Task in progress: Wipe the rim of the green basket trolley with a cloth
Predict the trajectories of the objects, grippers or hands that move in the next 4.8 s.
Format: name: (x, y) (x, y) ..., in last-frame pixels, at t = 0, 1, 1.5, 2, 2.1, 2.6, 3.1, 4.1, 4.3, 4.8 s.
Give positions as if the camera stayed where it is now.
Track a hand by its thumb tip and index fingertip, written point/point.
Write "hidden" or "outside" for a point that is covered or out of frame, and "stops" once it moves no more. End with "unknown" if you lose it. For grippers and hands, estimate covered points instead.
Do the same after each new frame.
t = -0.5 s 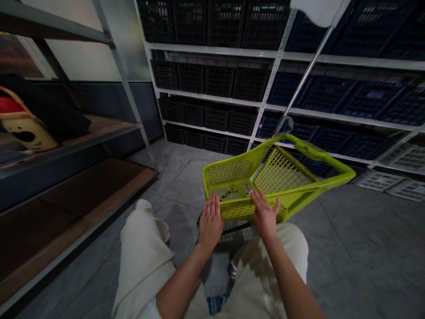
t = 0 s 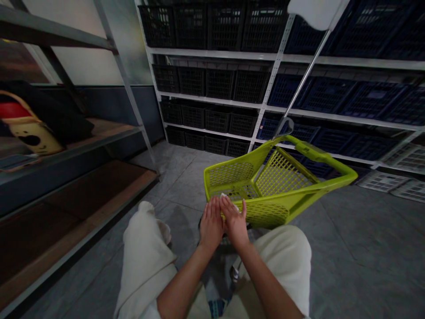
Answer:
green basket trolley: (258, 184) (257, 183) (258, 184) (258, 184) (257, 183) (258, 184) (257, 183) (254, 186) (250, 187) (237, 189)
small white cloth: (225, 198) (264, 194) (251, 196) (226, 198) (241, 196) (227, 197) (227, 198) (259, 195) (256, 196) (243, 200)
left hand: (219, 216)/(219, 199) (221, 217)/(220, 197) (219, 216)/(219, 197) (219, 217)/(219, 198) (219, 216)/(218, 198) (219, 216)/(221, 198) (219, 217)/(221, 198) (212, 219)/(213, 203) (209, 223)/(210, 207) (197, 234)/(195, 216)
right hand: (230, 216)/(219, 200) (265, 210)/(257, 191) (259, 213)/(247, 195) (235, 217)/(222, 200) (252, 215)/(239, 196) (235, 218)/(223, 200) (234, 217)/(222, 199) (269, 216)/(256, 194) (265, 219)/(253, 196) (253, 224)/(239, 200)

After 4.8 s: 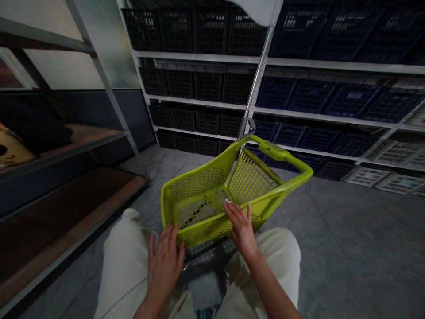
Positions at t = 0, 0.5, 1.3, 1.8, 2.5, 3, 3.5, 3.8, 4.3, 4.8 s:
green basket trolley: (222, 192) (205, 195) stops
small white cloth: (228, 203) (216, 203) (245, 186) (239, 188) (258, 177) (261, 175) (258, 176) (233, 192) (244, 183) (259, 176)
left hand: (180, 242)/(178, 223) (212, 230)/(218, 207) (213, 233)/(221, 212) (216, 231)/(223, 210) (219, 230)/(225, 208) stops
right hand: (238, 227)/(224, 203) (222, 226)/(206, 211) (256, 205)/(240, 188) (252, 206)/(236, 190) (265, 195)/(253, 178) (269, 193)/(258, 175) (269, 194)/(256, 178) (244, 212)/(230, 193) (255, 202)/(241, 186) (265, 194)/(252, 178)

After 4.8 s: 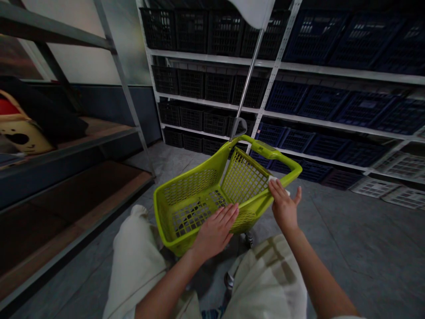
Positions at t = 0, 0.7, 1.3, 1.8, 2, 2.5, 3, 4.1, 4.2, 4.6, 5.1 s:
small white cloth: (272, 181) (248, 194) (240, 199) (246, 195) (250, 194) (242, 199) (243, 199) (244, 198) (261, 188) (245, 197) (249, 195)
right hand: (277, 199)/(266, 183) (258, 211)/(245, 196) (253, 214)/(238, 201) (257, 212)/(245, 197) (262, 210)/(248, 195) (255, 216)/(241, 203) (255, 216)/(241, 202) (257, 213)/(244, 200) (269, 204)/(257, 191) (256, 212)/(242, 200) (258, 211)/(246, 197)

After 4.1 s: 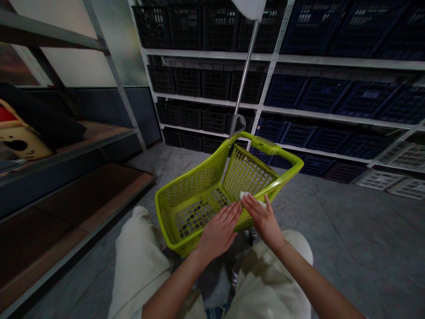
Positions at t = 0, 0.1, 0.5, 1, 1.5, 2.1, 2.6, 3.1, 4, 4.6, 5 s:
small white cloth: (244, 196) (261, 185) (245, 194) (249, 192) (268, 180) (270, 179) (277, 174) (269, 180) (244, 196) (243, 196) (256, 187)
right hand: (258, 210)/(244, 198) (270, 201)/(257, 189) (256, 209)/(242, 197) (258, 208)/(246, 194) (275, 200)/(263, 184) (277, 200)/(265, 183) (288, 194)/(275, 178) (279, 198)/(264, 183) (259, 213)/(244, 199) (257, 214)/(242, 200) (267, 206)/(254, 189)

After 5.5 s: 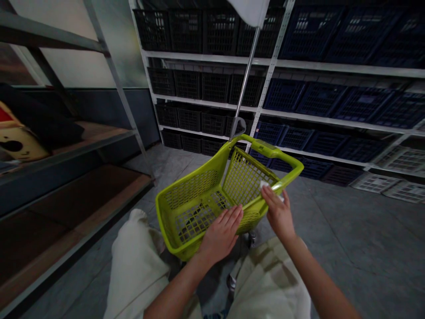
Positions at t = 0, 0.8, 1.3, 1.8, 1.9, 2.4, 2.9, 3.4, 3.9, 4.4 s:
green basket trolley: hidden (217, 196) (217, 196) (217, 193) (216, 193) (212, 190) (207, 193) (208, 195) (208, 192) (210, 192)
small white cloth: (264, 185) (265, 185) (266, 183) (261, 183) (268, 179) (264, 178) (252, 189) (266, 184) (280, 175) (288, 173)
right hand: (272, 206)/(260, 189) (275, 204)/(261, 189) (278, 202)/(263, 187) (270, 202)/(256, 187) (275, 197)/(263, 181) (269, 196)/(257, 181) (266, 207)/(251, 191) (281, 202)/(265, 185) (292, 196)/(277, 178) (297, 194)/(282, 175)

